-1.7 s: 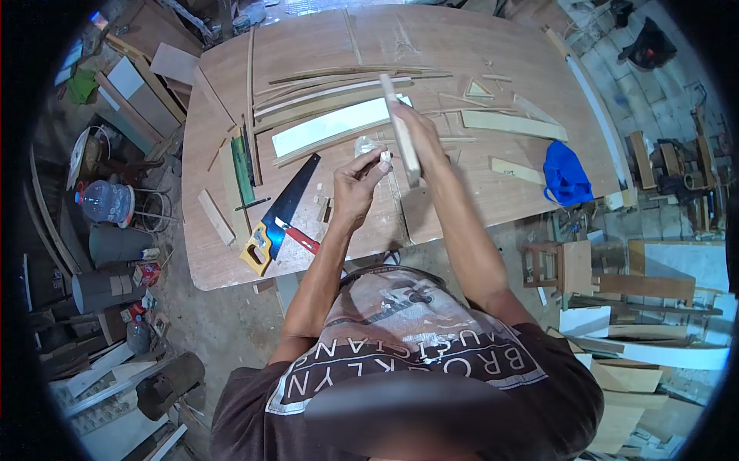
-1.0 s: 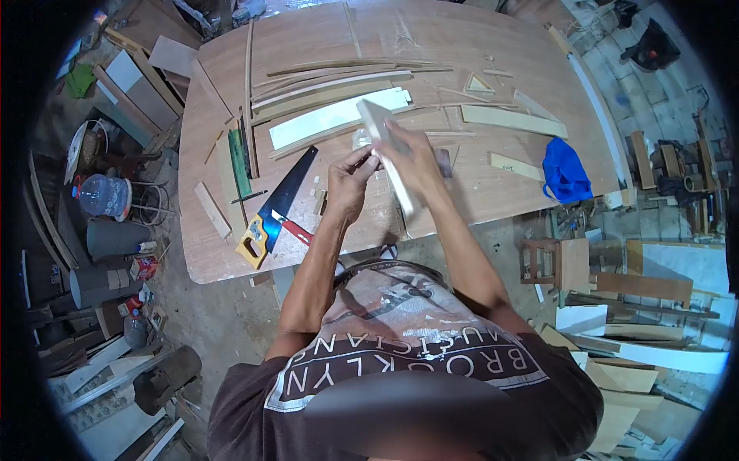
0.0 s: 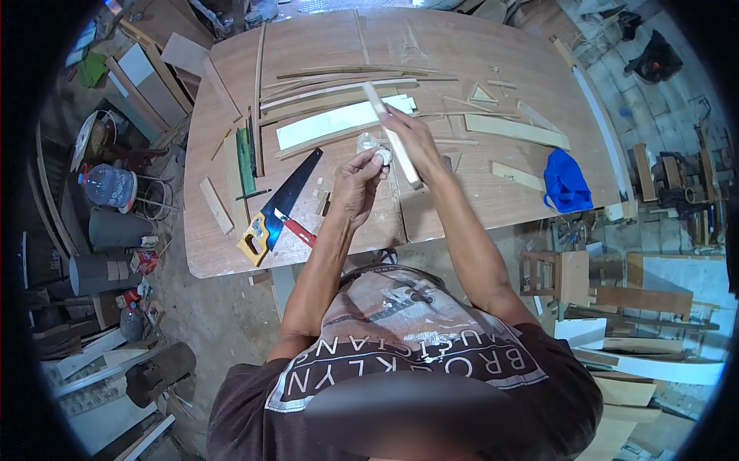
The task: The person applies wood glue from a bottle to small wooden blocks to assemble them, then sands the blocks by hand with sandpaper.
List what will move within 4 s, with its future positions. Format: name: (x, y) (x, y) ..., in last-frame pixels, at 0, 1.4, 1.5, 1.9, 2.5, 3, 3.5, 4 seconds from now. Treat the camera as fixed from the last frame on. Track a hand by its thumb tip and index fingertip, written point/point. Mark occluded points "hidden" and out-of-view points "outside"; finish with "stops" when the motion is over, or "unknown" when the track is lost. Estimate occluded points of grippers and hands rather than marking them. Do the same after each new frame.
flat wooden sanding board: (393, 135) (395, 132) (419, 129) (432, 147) (440, 151) (432, 144) (433, 138) (464, 140)
small round wooden block: (385, 156) (394, 161) (395, 153) (419, 159) (431, 165) (412, 169) (404, 153) (434, 136)
left hand: (381, 158)/(385, 150) (398, 161)/(397, 153) (396, 155)/(395, 144) (420, 162)/(418, 150) (435, 168)/(435, 161) (411, 174)/(413, 163) (405, 157)/(406, 147) (436, 140)/(435, 131)
right hand: (384, 123)/(386, 115) (387, 123)/(399, 105) (414, 114)/(416, 104) (432, 133)/(429, 122) (438, 140)/(450, 128) (428, 129)/(435, 122) (422, 130)/(435, 111) (455, 128)/(451, 114)

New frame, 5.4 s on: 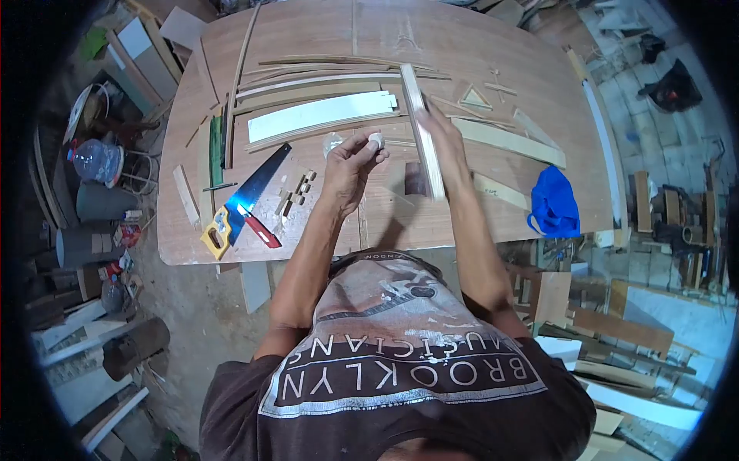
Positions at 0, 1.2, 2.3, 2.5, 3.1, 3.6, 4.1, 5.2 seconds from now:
flat wooden sanding board: (421, 131) (387, 104) (402, 144) (396, 118) (405, 135) (385, 145) (393, 148) (411, 135)
right hand: (417, 115)/(419, 93) (379, 88)/(386, 77) (393, 137)/(409, 114) (386, 107)/(409, 88) (394, 126)/(416, 99) (373, 140)/(396, 108) (396, 129)/(392, 118) (405, 122)/(417, 102)

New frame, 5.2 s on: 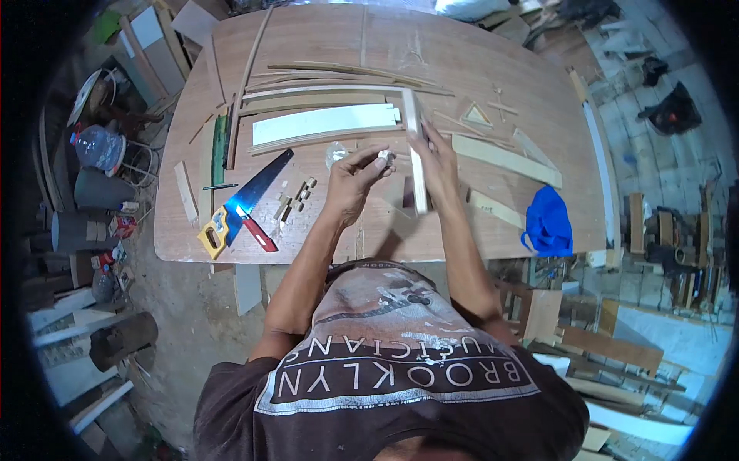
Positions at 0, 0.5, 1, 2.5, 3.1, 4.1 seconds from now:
flat wooden sanding board: (415, 150) (383, 168) (427, 165) (420, 194) (417, 188) (430, 174)
small round wooden block: (385, 156) (391, 163) (397, 171) hidden (394, 164) (402, 158)
left hand: (384, 162)/(389, 148) (375, 156)/(381, 147) (395, 173)/(401, 167) (407, 177)/(412, 163) (399, 172)/(399, 160) (403, 162)/(402, 148)
right hand: (410, 137)/(422, 118) (384, 167)/(400, 132) (414, 169)/(431, 145) (407, 183)/(425, 154) (408, 172)/(424, 146) (425, 158)/(436, 143)

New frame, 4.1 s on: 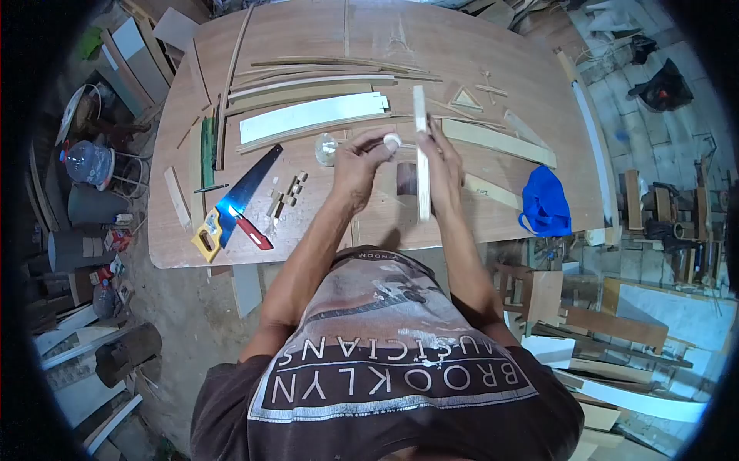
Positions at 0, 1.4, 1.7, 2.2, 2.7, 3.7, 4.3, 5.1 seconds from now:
flat wooden sanding board: (421, 152) (360, 201) (361, 205) (371, 206) stops
small round wooden block: (391, 142) (325, 207) (308, 243) (304, 211) (305, 164) (314, 159) (311, 157) (305, 170)
left hand: (393, 146)/(391, 132) (329, 207)/(328, 204) (308, 241)/(305, 236) (302, 213)/(300, 203) (300, 168)/(302, 158) (306, 163)/(310, 153) (304, 165)/(307, 154) (299, 180)/(300, 170)
right hand: (416, 140)/(425, 125) (366, 208)/(363, 179) (359, 214)/(352, 186) (329, 140)/(329, 138) (364, 130)/(361, 127) (365, 165)/(359, 159) (369, 158)/(360, 154) (366, 164)/(356, 157)

